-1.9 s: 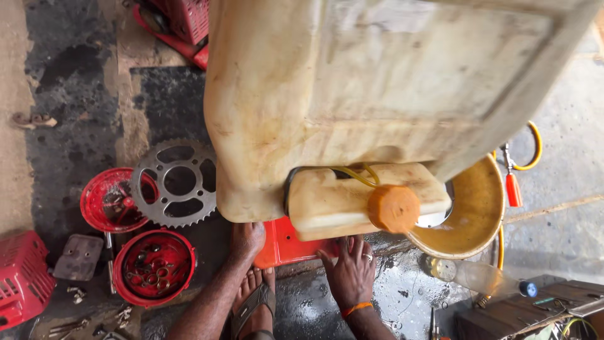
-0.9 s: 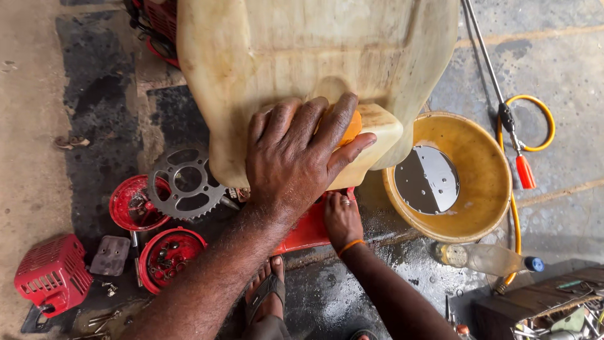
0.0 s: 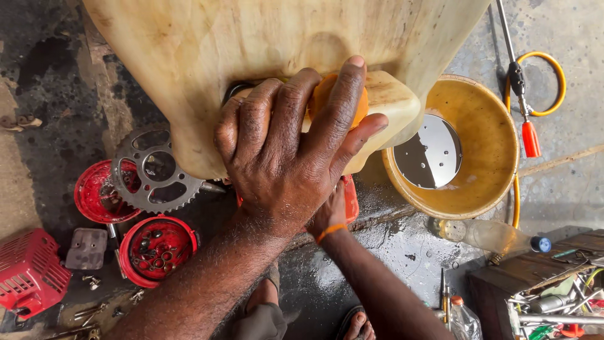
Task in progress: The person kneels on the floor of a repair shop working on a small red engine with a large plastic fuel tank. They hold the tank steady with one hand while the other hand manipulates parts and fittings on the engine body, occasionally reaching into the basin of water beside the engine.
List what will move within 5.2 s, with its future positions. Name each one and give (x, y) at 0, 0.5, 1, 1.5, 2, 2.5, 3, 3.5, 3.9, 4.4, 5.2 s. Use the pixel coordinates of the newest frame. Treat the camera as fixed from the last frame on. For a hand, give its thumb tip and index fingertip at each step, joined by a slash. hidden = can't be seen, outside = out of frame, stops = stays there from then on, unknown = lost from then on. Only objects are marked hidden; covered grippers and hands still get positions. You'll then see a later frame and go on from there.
cream plastic sprayer tank with orange cap and red base: (297, 94) (298, 88) (296, 89) (295, 77) (299, 78) (299, 77) (287, 74) (291, 78) (290, 71) (294, 73) (288, 66)
small dark wet rag: hidden hidden hidden (348, 193) (347, 185) (345, 182) (412, 162) (399, 176) (463, 154) (426, 166) (468, 150)
left hand: (376, 121)/(351, 65) (375, 123)/(350, 71) (372, 118)/(349, 70) (370, 104)/(348, 52) (376, 110)/(350, 61) (374, 109)/(351, 56) (351, 107)/(321, 57) (354, 111)/(318, 58) (360, 102)/(326, 51) (366, 107)/(336, 56) (357, 78)/(329, 29)
right hand: (300, 204)/(311, 171) (304, 202)/(307, 175) (333, 211)/(335, 180) (350, 197)/(347, 191) (353, 197)/(350, 188) (345, 210)/(341, 198) (422, 160)/(423, 153) (400, 174)/(397, 168) (479, 147)/(464, 142) (430, 153)/(425, 153) (528, 112)/(540, 128)

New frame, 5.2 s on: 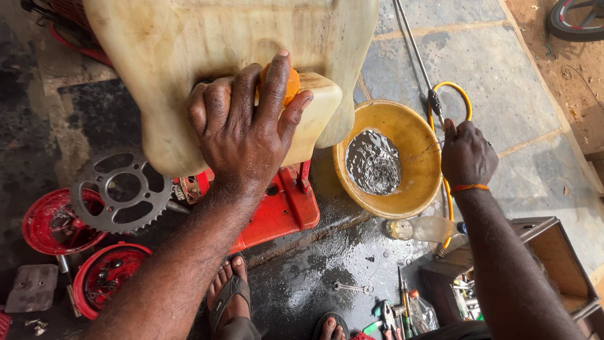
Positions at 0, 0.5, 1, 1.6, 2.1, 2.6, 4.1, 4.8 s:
cream plastic sprayer tank with orange cap and red base: (247, 87) (259, 88) (261, 78) (248, 71) (251, 67) (261, 90) (250, 83) (252, 81)
small dark wet rag: (408, 161) (432, 147) (488, 116) (304, 154) (306, 174) (317, 178) (308, 184) (331, 177)
left hand: (305, 96)/(279, 58) (302, 74)/(281, 38) (308, 62)/(266, 44) (307, 37)/(266, 33) (313, 56)/(275, 50) (327, 70)/(289, 63) (318, 57)/(283, 54) (317, 56)/(284, 52)
right hand: (446, 125)/(457, 138) (442, 142)/(435, 138) (481, 117)/(480, 111) (303, 154)/(312, 157) (312, 163)/(316, 165) (322, 176)/(325, 174) (307, 180)/(310, 181) (327, 170)/(323, 174)

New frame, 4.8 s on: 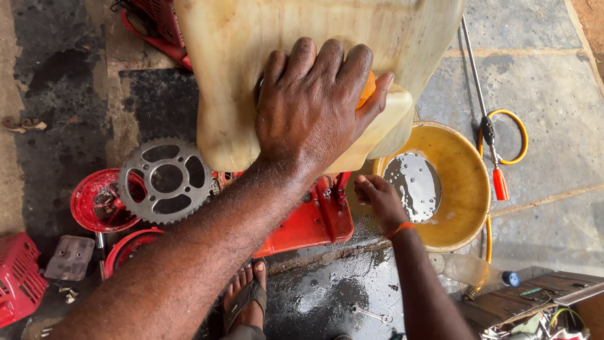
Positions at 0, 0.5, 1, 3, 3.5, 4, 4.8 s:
cream plastic sprayer tank with orange cap and red base: (310, 94) (311, 107) (310, 105) hidden (300, 95) (316, 116) (316, 122)
small dark wet rag: (361, 192) (327, 224) (325, 218) (297, 229) (302, 232) (318, 224) (322, 222)
left hand: (383, 77)/(349, 69) (344, 83)/(321, 85) (336, 81)/(319, 81) unknown
right hand: (359, 184)/(353, 187) (327, 217)/(329, 218) (326, 211)/(325, 213) (272, 242)/(291, 229) (275, 249)/(301, 216) (293, 243)/(314, 212) (295, 244)/(325, 212)

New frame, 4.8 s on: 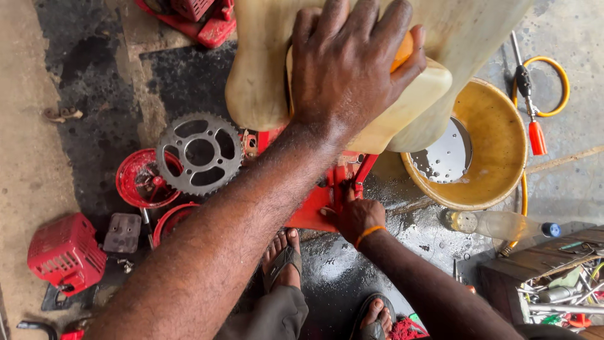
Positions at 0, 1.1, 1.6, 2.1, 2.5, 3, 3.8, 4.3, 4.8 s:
cream plastic sprayer tank with orange cap and red base: (344, 80) (342, 83) (343, 84) (345, 84) (342, 80) (324, 70) (314, 38) (341, 62) (343, 66)
small dark wet rag: (348, 191) (356, 189) (358, 194) (336, 200) (346, 200) (318, 213) (313, 210) (340, 209) (340, 206)
right hand: (323, 213)/(350, 181) (351, 183)/(360, 189) (362, 194)/(365, 193) (348, 215)/(343, 198) (361, 215)/(349, 198) (322, 223)/(320, 214) (322, 216)/(316, 205) (352, 224)/(340, 206) (360, 228)/(347, 209)

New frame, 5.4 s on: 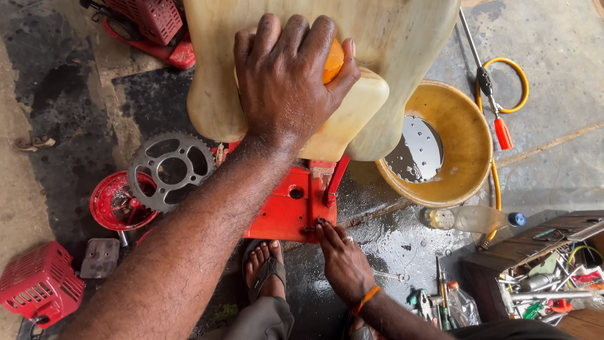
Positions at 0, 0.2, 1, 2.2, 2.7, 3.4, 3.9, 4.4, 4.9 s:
cream plastic sprayer tank with orange cap and red base: (304, 83) (303, 83) (307, 85) (287, 83) (303, 83) (295, 84) (308, 88) (297, 90) (283, 103)
small dark wet rag: (317, 227) (317, 214) (329, 230) (354, 200) (409, 156) (395, 160) (442, 154) (491, 121) (412, 160)
left hand: (346, 42)/(322, 41) (348, 41)/(321, 44) (350, 27)/(328, 15) (266, 41)/(263, 29) (311, 40)/(301, 20) (304, 35)/(292, 19) (352, 29)/(330, 15) (345, 5)/(313, 15) (312, 27)/(275, 21)
right hand: (337, 244)/(319, 216) (324, 256)/(323, 214) (338, 235)/(334, 226) (368, 205)/(360, 198) (405, 166)/(410, 150) (401, 157)/(398, 159) (442, 137)/(440, 138) (488, 119)/(489, 116) (421, 159)/(419, 152)

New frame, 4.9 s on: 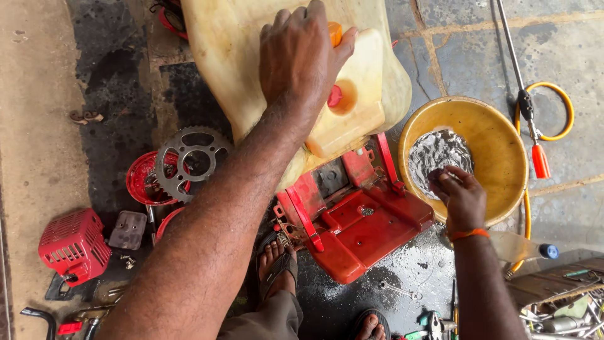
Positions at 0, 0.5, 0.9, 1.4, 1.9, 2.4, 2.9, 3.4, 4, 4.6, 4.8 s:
small dark wet rag: (438, 178) (415, 162) (322, 165) (346, 157) (347, 158) (366, 154) (364, 154) (353, 158) (333, 160) (368, 147) (311, 162)
left hand: (355, 33)/(320, 24) (358, 39)/(326, 29) (356, 41)/(323, 33) (355, 42)/(322, 35) (353, 42)/(322, 34) (349, 42)/(320, 31) (348, 44)/(319, 34) stops
right hand: (448, 177)/(446, 171) (426, 163)/(428, 159) (332, 161)/(331, 156) (332, 159)/(334, 157) (338, 170)/(342, 166) (358, 158)/(368, 152) (330, 175)/(364, 150) (332, 169)/(356, 152) (333, 148)/(342, 145) (354, 137)/(356, 139) (308, 166)/(314, 165)

